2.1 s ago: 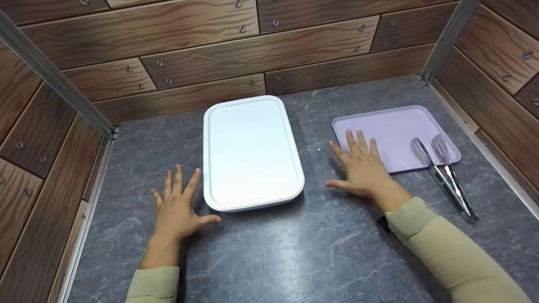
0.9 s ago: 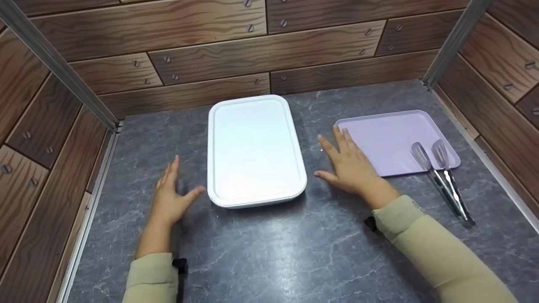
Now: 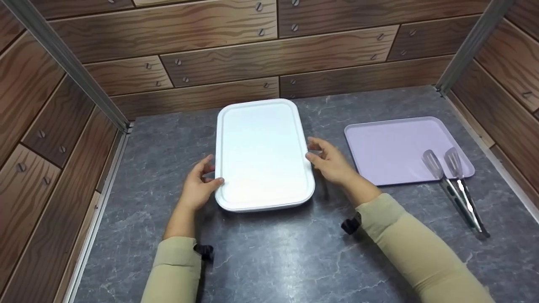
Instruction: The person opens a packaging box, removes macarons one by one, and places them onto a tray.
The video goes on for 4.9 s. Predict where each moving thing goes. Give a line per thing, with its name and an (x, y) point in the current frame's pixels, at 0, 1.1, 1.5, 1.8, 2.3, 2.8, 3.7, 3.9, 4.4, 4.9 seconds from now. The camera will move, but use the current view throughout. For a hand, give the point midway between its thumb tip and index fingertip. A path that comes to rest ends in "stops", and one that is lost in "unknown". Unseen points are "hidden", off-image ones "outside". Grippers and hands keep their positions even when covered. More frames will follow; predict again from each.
white rectangular box lid: (263, 154) (264, 154) (264, 154) (265, 153) (260, 150) (250, 146) (202, 146) (187, 147) (163, 158) (153, 170)
left hand: (227, 171) (229, 171) (229, 172) (228, 172) (225, 168) (212, 163) (165, 164) (149, 163) (127, 174) (118, 185)
right hand: (315, 151) (312, 163) (313, 163) (314, 162) (313, 159) (306, 154) (262, 150) (246, 153) (220, 165) (205, 179)

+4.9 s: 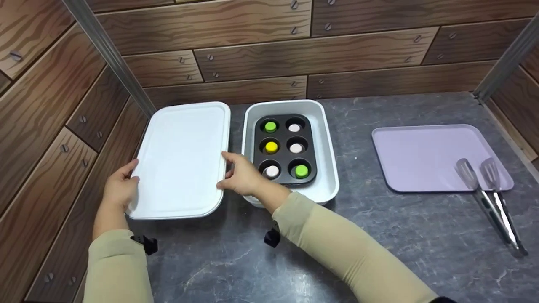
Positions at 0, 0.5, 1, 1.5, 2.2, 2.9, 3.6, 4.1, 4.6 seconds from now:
white rectangular box lid: (181, 160) (180, 167) (182, 171) (188, 172) (195, 172) stops
left hand: (148, 172) (146, 179) (150, 183) (156, 185) (164, 184) (176, 200) (232, 169) (252, 179) (257, 184)
right hand: (230, 172) (222, 188) (225, 197) (230, 197) (229, 199) (233, 206) (326, 166) (450, 155) (490, 192)

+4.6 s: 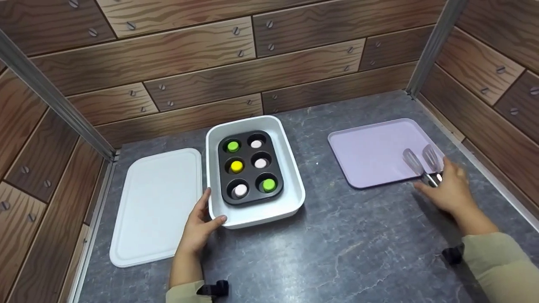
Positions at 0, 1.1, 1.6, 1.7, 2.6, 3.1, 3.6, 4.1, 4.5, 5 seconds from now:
metal tongs: (431, 176) (431, 177) (399, 156) (393, 151) (306, 131) (269, 129) (254, 138) (248, 142) (260, 167) (259, 176)
right hand: (434, 174) (436, 182) (411, 173) (404, 170) (323, 144) (287, 142) (272, 149) (268, 154) (283, 171) (283, 177)

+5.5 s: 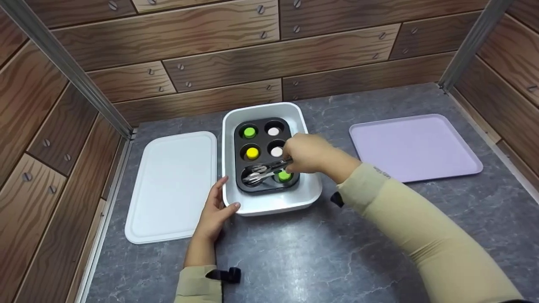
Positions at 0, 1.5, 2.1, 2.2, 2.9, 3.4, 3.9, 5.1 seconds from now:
metal tongs: (274, 168) (281, 153) (320, 126) (327, 125) (369, 116) (391, 119) (397, 127) (396, 133)
pale pink macaron: (255, 177) (255, 153) (292, 124) (298, 122) (344, 112) (367, 114) (374, 124) (372, 131)
right hand: (295, 171) (302, 162) (341, 136) (346, 134) (388, 126) (407, 129) (413, 139) (415, 145)

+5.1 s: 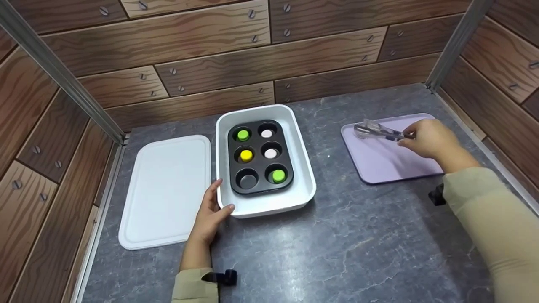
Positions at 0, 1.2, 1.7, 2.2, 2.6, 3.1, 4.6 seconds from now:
metal tongs: (387, 132) (344, 122) (307, 122) (284, 132) (271, 140) (265, 150) (260, 153)
right hand: (405, 143) (361, 132) (326, 131) (306, 142) (294, 149) (290, 157) (282, 164)

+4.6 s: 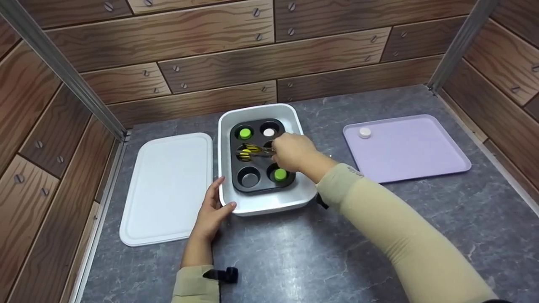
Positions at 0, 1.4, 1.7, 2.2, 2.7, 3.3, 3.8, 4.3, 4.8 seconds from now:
metal tongs: (263, 151) (316, 120) (335, 118) (360, 114) (384, 113) (408, 119) (415, 127) (413, 130) (416, 123)
yellow macaron: (248, 152) (293, 115) (311, 112) (336, 106) (361, 105) (386, 111) (394, 121) (392, 126) (390, 129)
right hand: (285, 162) (336, 131) (354, 128) (379, 126) (402, 125) (424, 131) (430, 139) (430, 144) (431, 137)

